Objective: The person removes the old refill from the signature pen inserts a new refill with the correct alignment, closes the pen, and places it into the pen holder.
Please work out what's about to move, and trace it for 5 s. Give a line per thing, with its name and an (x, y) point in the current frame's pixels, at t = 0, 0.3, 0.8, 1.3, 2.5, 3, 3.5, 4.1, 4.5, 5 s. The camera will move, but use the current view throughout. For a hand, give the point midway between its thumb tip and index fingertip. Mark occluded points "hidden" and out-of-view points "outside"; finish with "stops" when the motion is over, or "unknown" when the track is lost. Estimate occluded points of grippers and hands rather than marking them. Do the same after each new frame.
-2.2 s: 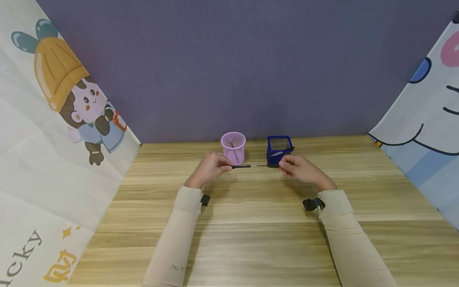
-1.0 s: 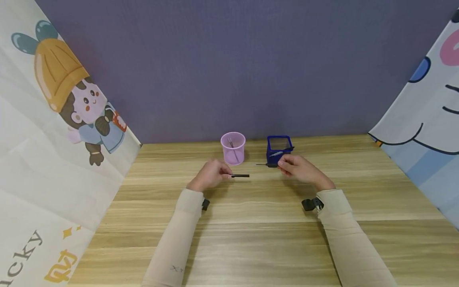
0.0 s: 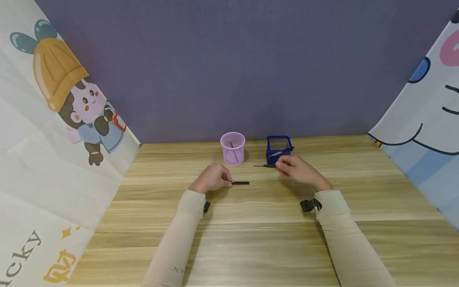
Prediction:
thin pen refill: (262, 166) (261, 166) (261, 167) (260, 167) (258, 170) (256, 172) stops
left hand: (233, 186) (232, 186) (233, 186) (234, 184) (250, 172) (252, 173) (252, 174) (250, 174) stops

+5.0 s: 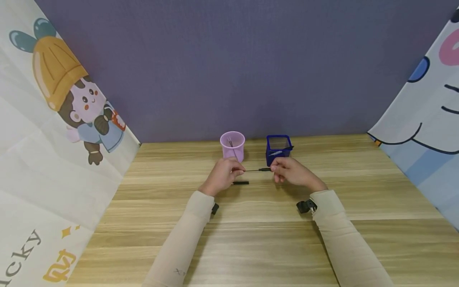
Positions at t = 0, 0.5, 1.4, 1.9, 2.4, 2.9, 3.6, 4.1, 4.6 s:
thin pen refill: (252, 171) (252, 170) (250, 169) (250, 168) (250, 168) (249, 167) (248, 167) (244, 167) (242, 170)
left hand: (246, 173) (245, 172) (243, 171) (243, 171) (242, 170) (241, 170) (239, 169) (236, 170) (233, 173)

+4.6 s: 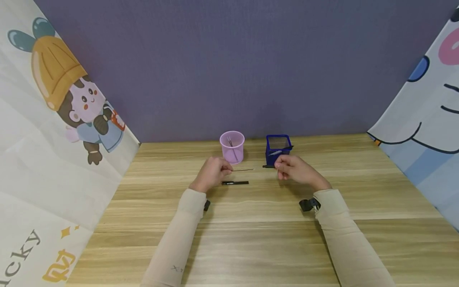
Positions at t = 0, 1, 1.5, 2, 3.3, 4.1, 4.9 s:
thin pen refill: (242, 170) (235, 176) stops
left hand: (233, 172) (226, 179) (226, 179) (227, 178) (232, 136) (230, 137) (223, 136)

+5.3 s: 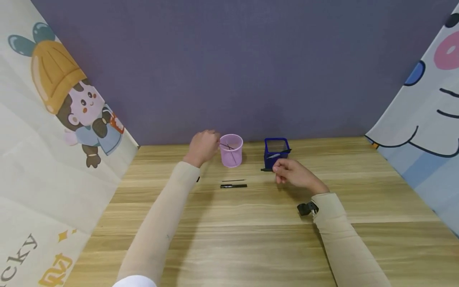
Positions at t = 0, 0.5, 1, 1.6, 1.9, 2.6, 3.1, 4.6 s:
thin pen refill: (227, 146) (226, 147) (229, 153) (235, 164) (237, 166) (238, 166) (241, 169) (244, 171)
left hand: (218, 142) (215, 147) (218, 154) (226, 165) (226, 167) (227, 168) (229, 170) (232, 173)

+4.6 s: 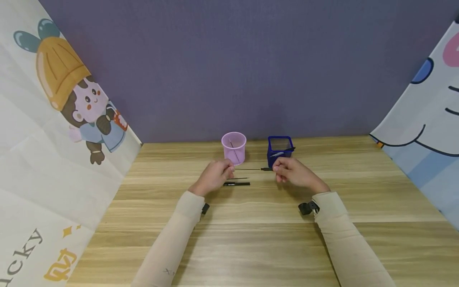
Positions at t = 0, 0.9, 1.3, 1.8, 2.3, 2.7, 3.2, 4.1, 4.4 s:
left hand: (235, 171) (238, 173) (239, 173) (239, 173) (240, 174) (241, 174) (242, 174) stops

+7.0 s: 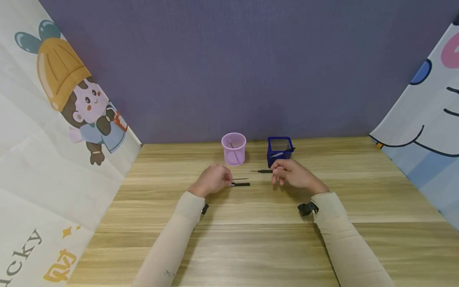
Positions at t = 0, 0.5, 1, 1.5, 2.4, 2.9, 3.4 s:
black pen barrel with clip: (237, 184) (238, 185) (238, 186) (238, 186) (237, 175) (236, 172) (235, 170)
left hand: (232, 184) (232, 187) (232, 188) (232, 188) (231, 178) (229, 174) (228, 171)

